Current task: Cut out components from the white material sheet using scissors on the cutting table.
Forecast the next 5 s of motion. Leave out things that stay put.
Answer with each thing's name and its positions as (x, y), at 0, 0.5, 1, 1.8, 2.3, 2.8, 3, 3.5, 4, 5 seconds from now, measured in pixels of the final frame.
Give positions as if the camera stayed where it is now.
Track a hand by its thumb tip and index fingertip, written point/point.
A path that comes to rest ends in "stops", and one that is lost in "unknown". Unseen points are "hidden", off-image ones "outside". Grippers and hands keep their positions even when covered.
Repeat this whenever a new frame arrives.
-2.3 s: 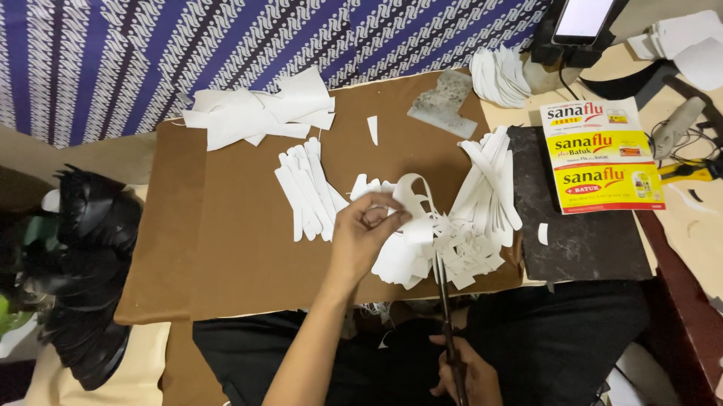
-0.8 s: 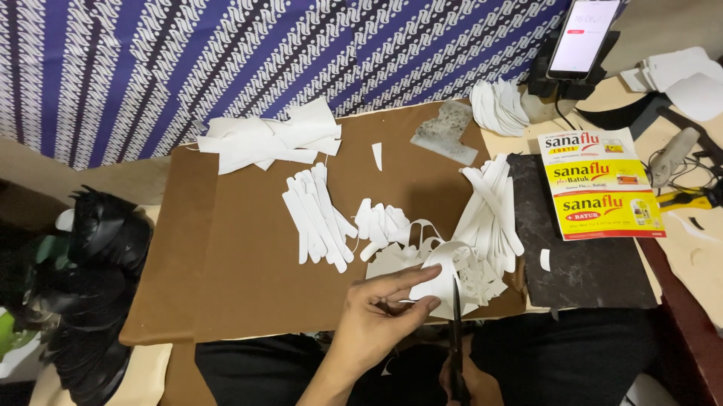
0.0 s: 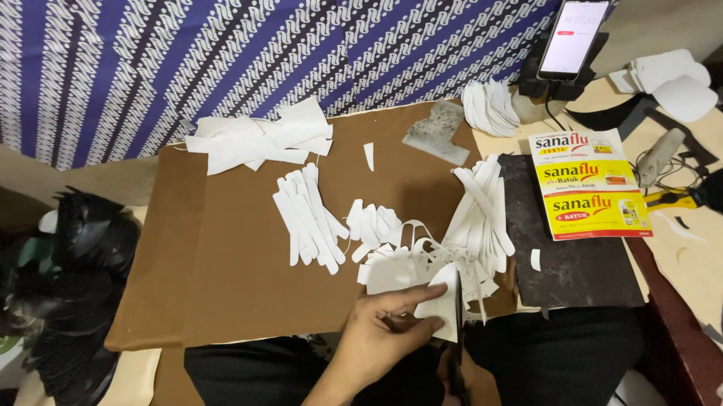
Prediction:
large black scissors: (458, 338) (458, 340) (461, 337) (463, 338) (462, 337) (459, 329) (460, 326) (458, 331) (457, 325) (450, 325)
white material piece: (443, 299) (444, 299) (449, 311) (444, 311) (429, 299) (425, 283) (430, 269) (448, 263) stops
left hand: (438, 324)/(443, 291) (440, 323)/(446, 285) (439, 328)/(453, 305) (417, 323)/(454, 304) (395, 305)/(436, 291) (396, 280)/(434, 269) (407, 257)/(422, 239) (450, 281)/(432, 272) (449, 282)/(439, 262) (440, 285)/(434, 260)
right hand: (451, 338)/(441, 378) (450, 346)/(444, 382) (450, 337)/(440, 364) (456, 356)/(450, 367) (460, 353)/(456, 389) (448, 377)/(460, 400) (466, 387)/(458, 402) (454, 383)/(436, 386) (450, 378)/(434, 382) (444, 348)/(438, 373)

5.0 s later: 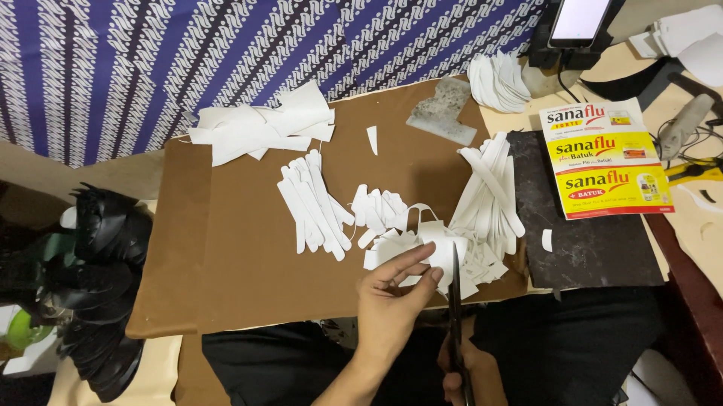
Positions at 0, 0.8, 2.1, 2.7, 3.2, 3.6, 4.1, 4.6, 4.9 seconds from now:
large black scissors: (455, 310) (454, 309) (458, 313) (464, 310) (469, 306) (471, 303) (462, 314) (486, 303) (483, 295)
white material piece: (442, 251) (441, 252) (443, 280) (446, 264) (441, 268) (438, 255) (432, 237) (349, 224) hidden
left hand: (439, 272)/(433, 246) (438, 276)/(435, 244) (445, 278)/(442, 289) (447, 263)/(448, 272) (461, 268)/(461, 273) (458, 259)/(457, 268) (438, 246)/(433, 250) (370, 228)/(350, 223) (393, 265)/(374, 255)
right hand: (449, 333)/(443, 358) (457, 371)/(440, 371) (453, 361)/(442, 358) (467, 364)/(442, 346) (483, 356)/(443, 336) (482, 351)/(456, 353) (461, 353)/(453, 345) (472, 325)/(471, 342) (456, 326)/(475, 330)

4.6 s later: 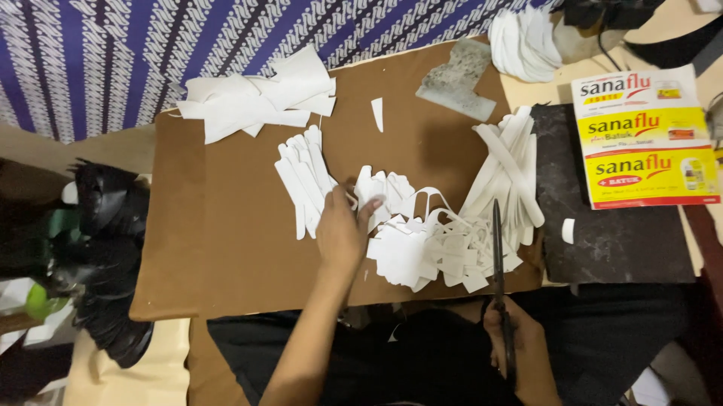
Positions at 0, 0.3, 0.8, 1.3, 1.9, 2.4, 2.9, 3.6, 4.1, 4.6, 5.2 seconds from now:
large black scissors: (499, 282) (496, 275) (477, 272) (473, 282) (479, 300) (536, 266) (445, 314) (451, 308) (457, 299) (460, 292) (468, 301)
rounded white material piece: (398, 248) (401, 245) (416, 291) (393, 225) (433, 271) (440, 274) (397, 216) (443, 270) (443, 272) (442, 270) (451, 289)
left hand: (377, 203)/(355, 197) (401, 242)/(380, 232) (425, 282)/(413, 231) (405, 257)/(398, 226) (415, 293)/(434, 258) (401, 267)/(401, 243) (381, 247)/(375, 222) (427, 300)/(422, 272) (431, 304)/(427, 276) (432, 300)/(427, 266) (445, 318)/(444, 276)
right hand: (484, 305)/(482, 321) (467, 306)/(487, 309) (438, 305)/(458, 301) (450, 328)/(443, 301) (488, 373)/(445, 315) (451, 295)/(479, 287) (444, 357)/(430, 319) (445, 337)/(432, 339) (446, 341)/(442, 348) (451, 315)/(452, 345) (470, 296)/(451, 351)

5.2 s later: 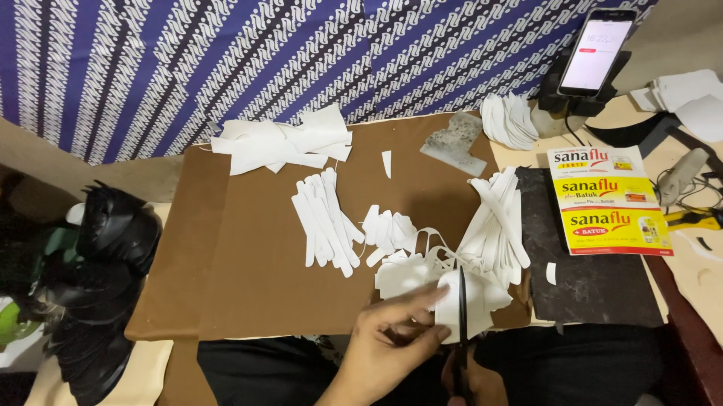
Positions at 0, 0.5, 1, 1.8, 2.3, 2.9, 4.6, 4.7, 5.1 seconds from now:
rounded white material piece: (454, 302) (454, 319) (444, 315) (427, 309) (422, 303) (434, 282) (455, 294) (460, 305) (458, 304)
left hand: (448, 329)/(449, 290) (457, 312)/(447, 329) (446, 313)/(447, 319) (449, 310)/(452, 317) (446, 309)/(449, 316) (444, 300)/(414, 296) (455, 317)/(450, 281) (457, 326)/(458, 293) (454, 319)/(447, 280)

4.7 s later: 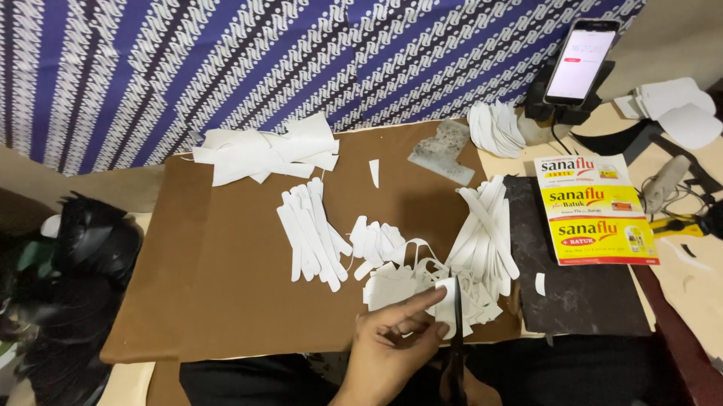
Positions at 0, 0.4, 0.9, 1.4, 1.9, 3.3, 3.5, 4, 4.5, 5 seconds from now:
large black scissors: (458, 341) (455, 345) (454, 352) (458, 358) (460, 355) (458, 355) (460, 347) (468, 347) (464, 351) (487, 345)
rounded white material piece: (445, 306) (443, 305) (444, 330) (441, 325) (442, 313) (431, 308) (430, 298) (438, 282) (430, 276) (359, 254)
left hand: (443, 327)/(443, 294) (439, 320)/(431, 281) (452, 313)/(440, 325) (447, 313)/(439, 324) (446, 308)/(442, 318) (448, 318)/(439, 321) (446, 309)/(436, 312) (450, 296)/(436, 301) (442, 294)/(434, 298) (360, 267)/(366, 274)
right hand: (447, 358)/(436, 359) (443, 382)/(435, 376) (450, 398)/(423, 382) (444, 380)/(437, 397) (450, 379)/outside (457, 379)/(440, 388) outside/(447, 403) (486, 396)/(456, 393) (468, 376)/(471, 397) (479, 367)/(479, 380)

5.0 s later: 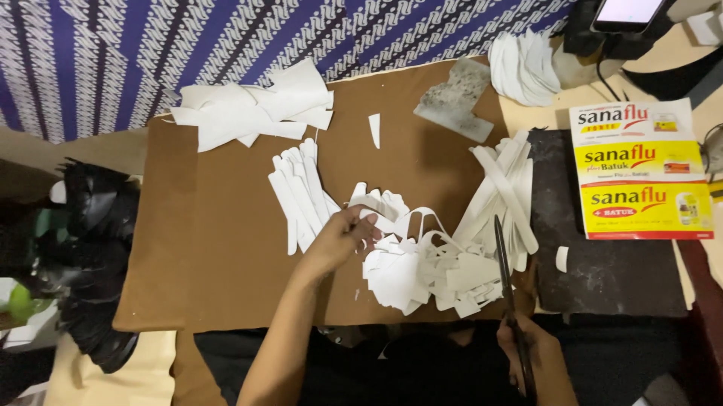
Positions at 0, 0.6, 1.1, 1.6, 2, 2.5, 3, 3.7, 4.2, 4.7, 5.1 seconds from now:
large black scissors: (508, 298) (533, 307) (541, 309) (477, 310) (455, 321) (457, 319) (464, 318) (465, 315) (467, 311) (477, 317) (477, 319)
angular white material piece: (474, 271) (474, 271) (477, 252) (408, 220) (415, 241) (438, 266) (441, 271) (441, 272) (443, 269) (461, 290) (462, 290)
left hand: (372, 221)/(378, 228) (430, 255)/(421, 245) (474, 252)/(477, 251) (403, 236)/(402, 224) (423, 272)/(420, 245) (442, 294)/(439, 271) (447, 298)/(443, 275) (447, 300)/(442, 275) (450, 299)/(446, 271) (466, 318)/(465, 294) (461, 321)/(462, 284)
right hand: (498, 320)/(498, 331) (510, 315)/(517, 324) (515, 325)/(519, 336) (470, 359)/(448, 337) (442, 341)/(442, 350) (454, 315)/(439, 353) (438, 355)/(441, 363) (448, 341)/(451, 366) (459, 320)/(453, 358) (452, 365)/(453, 353) (448, 365)/(452, 362)

